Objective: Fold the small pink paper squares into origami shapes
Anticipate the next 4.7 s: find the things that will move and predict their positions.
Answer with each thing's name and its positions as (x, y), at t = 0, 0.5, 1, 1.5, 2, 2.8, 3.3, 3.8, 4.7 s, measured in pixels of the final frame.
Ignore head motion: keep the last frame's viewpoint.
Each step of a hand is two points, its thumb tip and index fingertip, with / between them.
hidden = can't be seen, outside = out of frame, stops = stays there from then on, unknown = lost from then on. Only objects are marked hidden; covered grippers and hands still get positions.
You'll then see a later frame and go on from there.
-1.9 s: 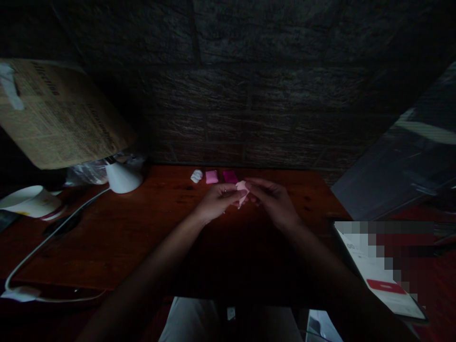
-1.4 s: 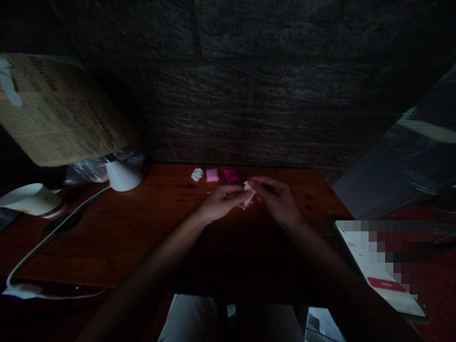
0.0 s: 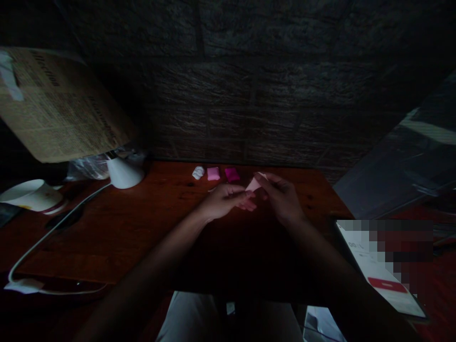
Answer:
left hand: (256, 195)/(256, 199) (248, 179)/(255, 186) (253, 184)/(256, 184) (249, 179)/(245, 189) (252, 184)/(251, 187) (253, 187)/(254, 188) (250, 185)/(251, 182) (253, 190)/(255, 187) (248, 185)/(244, 181)
right hand: (254, 175)/(253, 180) (252, 179)/(253, 178) (254, 176)/(254, 176) (249, 178)/(247, 180) (250, 179)/(250, 177) (249, 180)/(252, 191) (247, 183)/(249, 182) (253, 178)/(250, 182) (246, 182)/(245, 181)

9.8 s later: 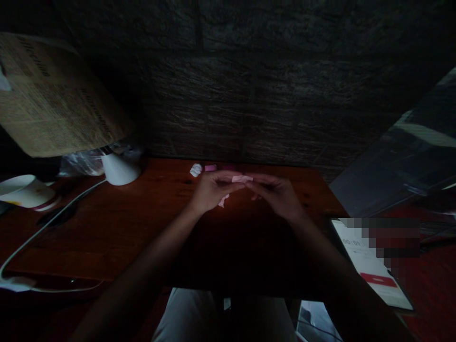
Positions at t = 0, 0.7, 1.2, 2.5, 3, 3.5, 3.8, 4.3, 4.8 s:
small light pink piece: (242, 179) (245, 178) (244, 177) (242, 184) (238, 186) (237, 185) (236, 183) (240, 164) (239, 167)
left hand: (245, 186)/(243, 177) (245, 180)/(243, 180) (245, 182)/(243, 178) (245, 190)/(250, 186) (243, 190)/(246, 189) (243, 189)/(246, 189) (240, 183)/(243, 185) (219, 162)/(220, 163) (228, 163)/(228, 165)
right hand: (246, 186)/(241, 176) (245, 182)/(243, 178) (244, 181)/(243, 176) (243, 181)/(243, 186) (243, 182)/(241, 184) (242, 181)/(240, 183) (243, 179)/(241, 182) (262, 166)/(260, 165) (248, 176)/(246, 174)

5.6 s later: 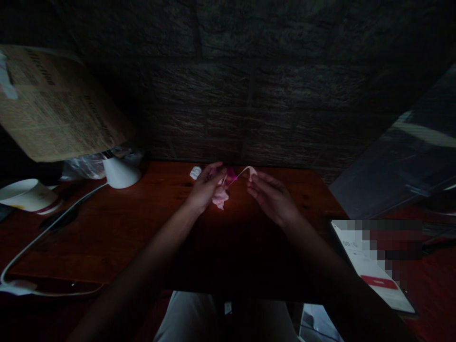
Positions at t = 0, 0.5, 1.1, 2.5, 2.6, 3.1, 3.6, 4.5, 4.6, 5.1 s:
small light pink piece: (249, 171) (266, 161) (245, 176) (238, 184) (239, 183) (239, 184) (240, 180) (241, 183) stops
left hand: (228, 169)/(224, 165) (226, 184)/(225, 187) (223, 175)/(226, 174) (240, 180)/(239, 178) (240, 181)/(242, 175) (244, 194)/(245, 179) (240, 177)/(243, 171) (241, 184)/(244, 177) (241, 185)/(242, 178) (241, 182)/(240, 176)
right hand: (252, 178)/(252, 174) (267, 166)/(263, 165) (246, 180)/(245, 178) (241, 186)/(240, 180) (241, 187)/(239, 180) (241, 185)/(239, 184) (241, 183)/(238, 182) (243, 183)/(238, 187) (243, 184)/(238, 187) (239, 189)/(236, 187)

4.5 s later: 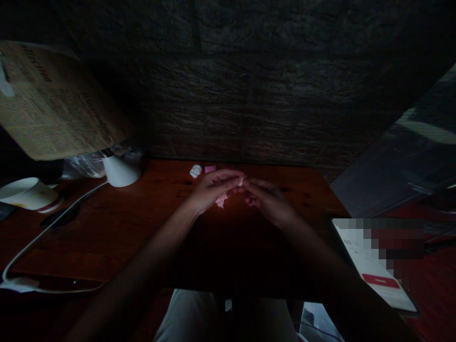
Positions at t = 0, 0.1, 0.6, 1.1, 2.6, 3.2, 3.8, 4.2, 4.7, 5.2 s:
right hand: (243, 181)/(239, 185) (243, 182)/(238, 185) (240, 187)/(236, 185) (239, 187)/(235, 186) (245, 182)/(236, 192) (242, 188)/(233, 199) (241, 182)/(235, 194) (240, 185)/(233, 197) (241, 181)/(237, 192) (239, 182)/(236, 190)

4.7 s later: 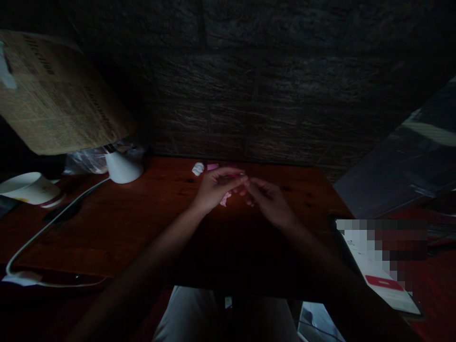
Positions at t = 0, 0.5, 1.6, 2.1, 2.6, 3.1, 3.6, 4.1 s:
right hand: (245, 181)/(240, 192) (243, 181)/(239, 190) (245, 182)/(236, 192) (243, 184)/(234, 185) (241, 187)/(234, 185) (241, 185)/(234, 190) (243, 184)/(237, 194) (251, 176)/(248, 171)

